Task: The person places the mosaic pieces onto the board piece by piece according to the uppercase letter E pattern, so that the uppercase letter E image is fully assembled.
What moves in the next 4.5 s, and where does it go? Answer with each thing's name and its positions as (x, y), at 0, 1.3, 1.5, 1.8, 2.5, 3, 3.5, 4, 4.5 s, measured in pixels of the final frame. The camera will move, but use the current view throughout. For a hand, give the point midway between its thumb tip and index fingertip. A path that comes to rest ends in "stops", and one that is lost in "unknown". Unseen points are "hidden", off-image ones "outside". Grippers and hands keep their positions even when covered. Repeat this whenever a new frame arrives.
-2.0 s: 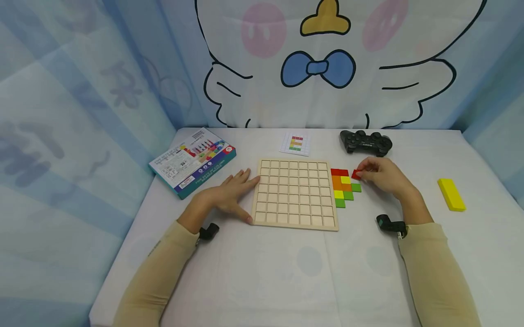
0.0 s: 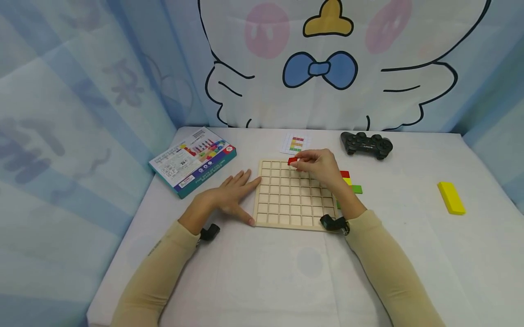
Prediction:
red square tile: (292, 161) (285, 172) stops
right hand: (294, 162) (286, 172) (286, 172) (287, 173) (289, 167) (311, 160) (327, 157) (334, 160) (337, 165)

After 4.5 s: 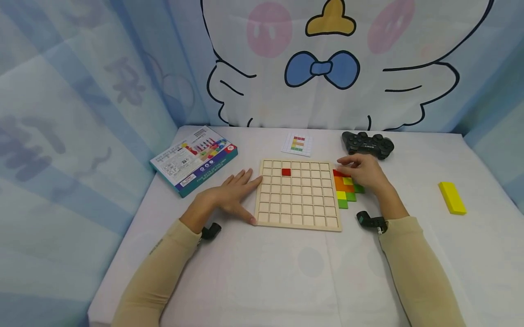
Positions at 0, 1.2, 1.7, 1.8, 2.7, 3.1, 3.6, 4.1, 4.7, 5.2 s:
red square tile: (337, 173) (338, 168) (337, 163) (336, 162) (320, 160) (311, 158) (301, 165) (299, 170) stops
right hand: (338, 165) (339, 165) (337, 158) (336, 157) (321, 161) (312, 159) (302, 166) (300, 170) stops

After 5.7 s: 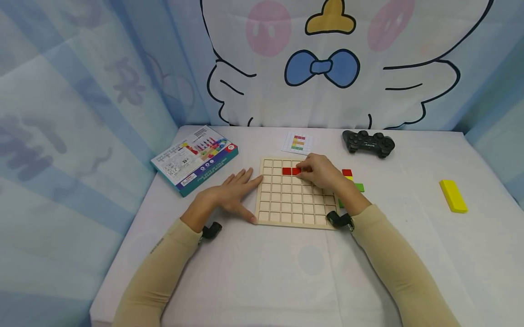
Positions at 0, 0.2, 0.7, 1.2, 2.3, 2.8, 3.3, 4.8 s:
red square tile: (347, 173) (347, 173) (347, 173) (347, 173) (347, 173) (346, 172) (348, 169) (334, 158)
right hand: (298, 171) (297, 171) (307, 162) (325, 157) (346, 170) (346, 172) (348, 170) (334, 161)

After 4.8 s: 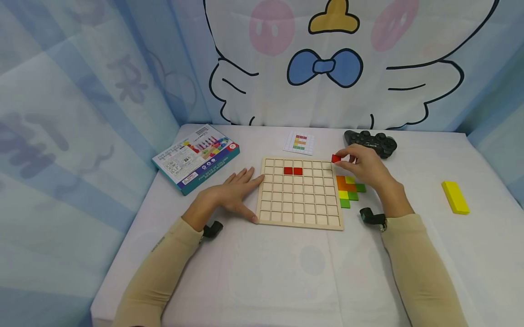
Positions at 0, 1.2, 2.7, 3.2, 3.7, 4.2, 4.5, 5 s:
red square tile: (336, 158) (311, 166) (308, 171) stops
right hand: (336, 161) (311, 167) (308, 172) (308, 168) (317, 166) (335, 166) (341, 166) (346, 173)

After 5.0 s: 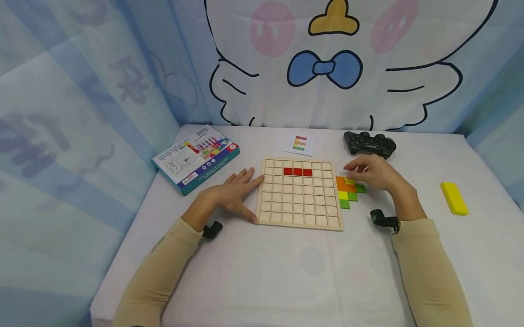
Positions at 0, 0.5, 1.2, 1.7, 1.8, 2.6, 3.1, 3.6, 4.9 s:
yellow square tile: (350, 181) (350, 181) (348, 179) (350, 175) (350, 174) (347, 170) (335, 164) (328, 161) (294, 169)
right hand: (345, 174) (346, 178) (346, 177) (347, 176) (347, 175) (346, 166) (338, 163) (331, 162) (297, 170)

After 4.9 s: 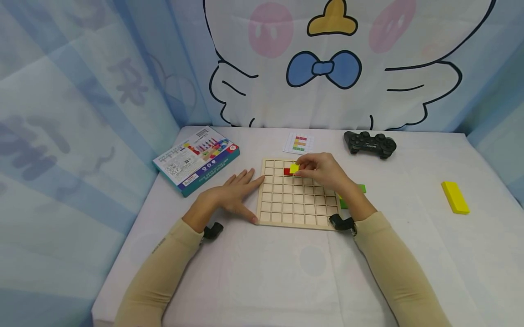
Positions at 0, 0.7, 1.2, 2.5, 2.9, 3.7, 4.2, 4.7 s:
yellow square tile: (294, 169) (289, 179) stops
right hand: (297, 170) (292, 180) (291, 180) (291, 181) (297, 172) (325, 168) (336, 166) (341, 169)

